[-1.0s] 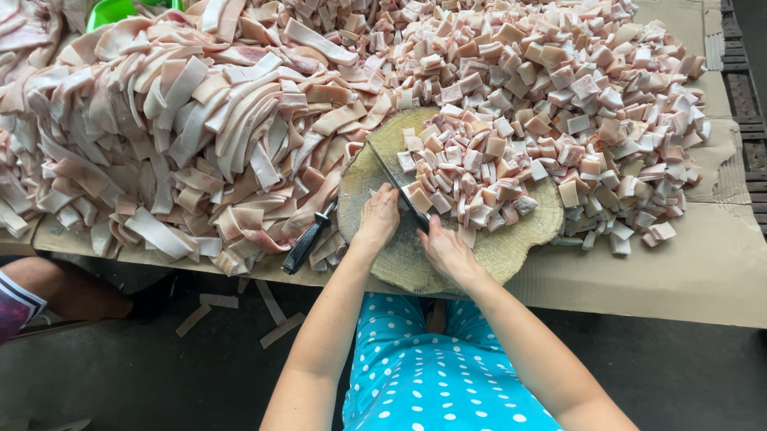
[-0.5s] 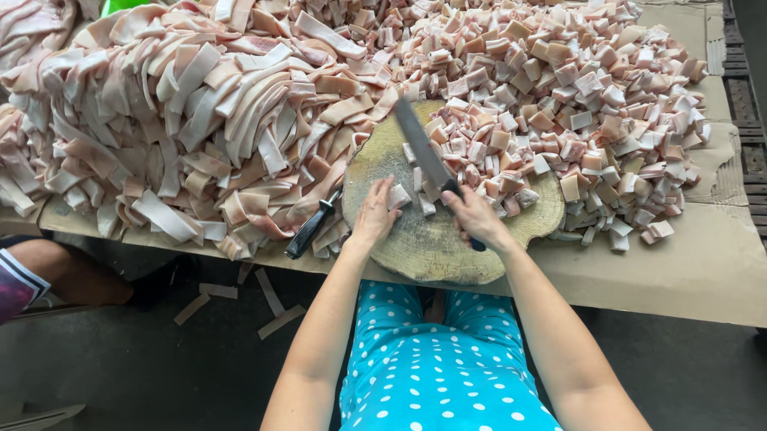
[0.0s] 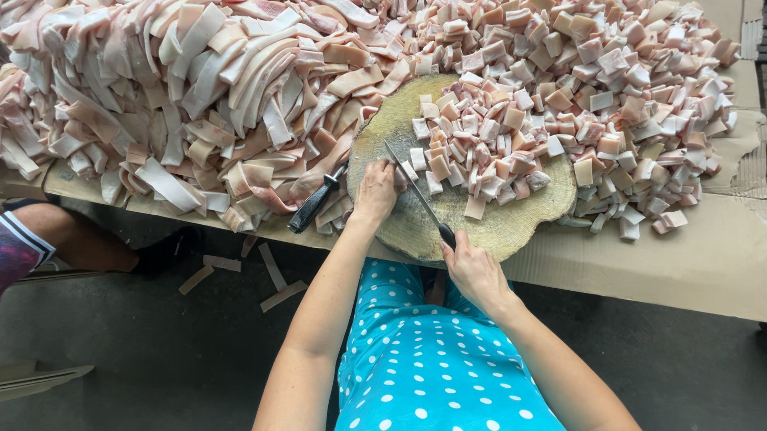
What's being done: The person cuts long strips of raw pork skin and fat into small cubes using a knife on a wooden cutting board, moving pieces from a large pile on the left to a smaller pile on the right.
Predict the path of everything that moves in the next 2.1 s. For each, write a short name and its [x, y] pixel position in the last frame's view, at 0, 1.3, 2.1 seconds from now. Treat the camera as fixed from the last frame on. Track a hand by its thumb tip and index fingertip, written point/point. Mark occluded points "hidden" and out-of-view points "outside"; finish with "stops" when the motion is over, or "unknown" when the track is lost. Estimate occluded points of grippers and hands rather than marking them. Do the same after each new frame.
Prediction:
black-handled kitchen knife: [421, 196] [402, 166] [435, 178]
short bunch of pork skin strips: [400, 176] [415, 161] hidden
left hand: [402, 189]/[393, 164] [397, 196]/[394, 176] [412, 177]/[399, 149]
right hand: [442, 244]/[458, 242] [425, 202]/[439, 193] [455, 218]/[472, 211]

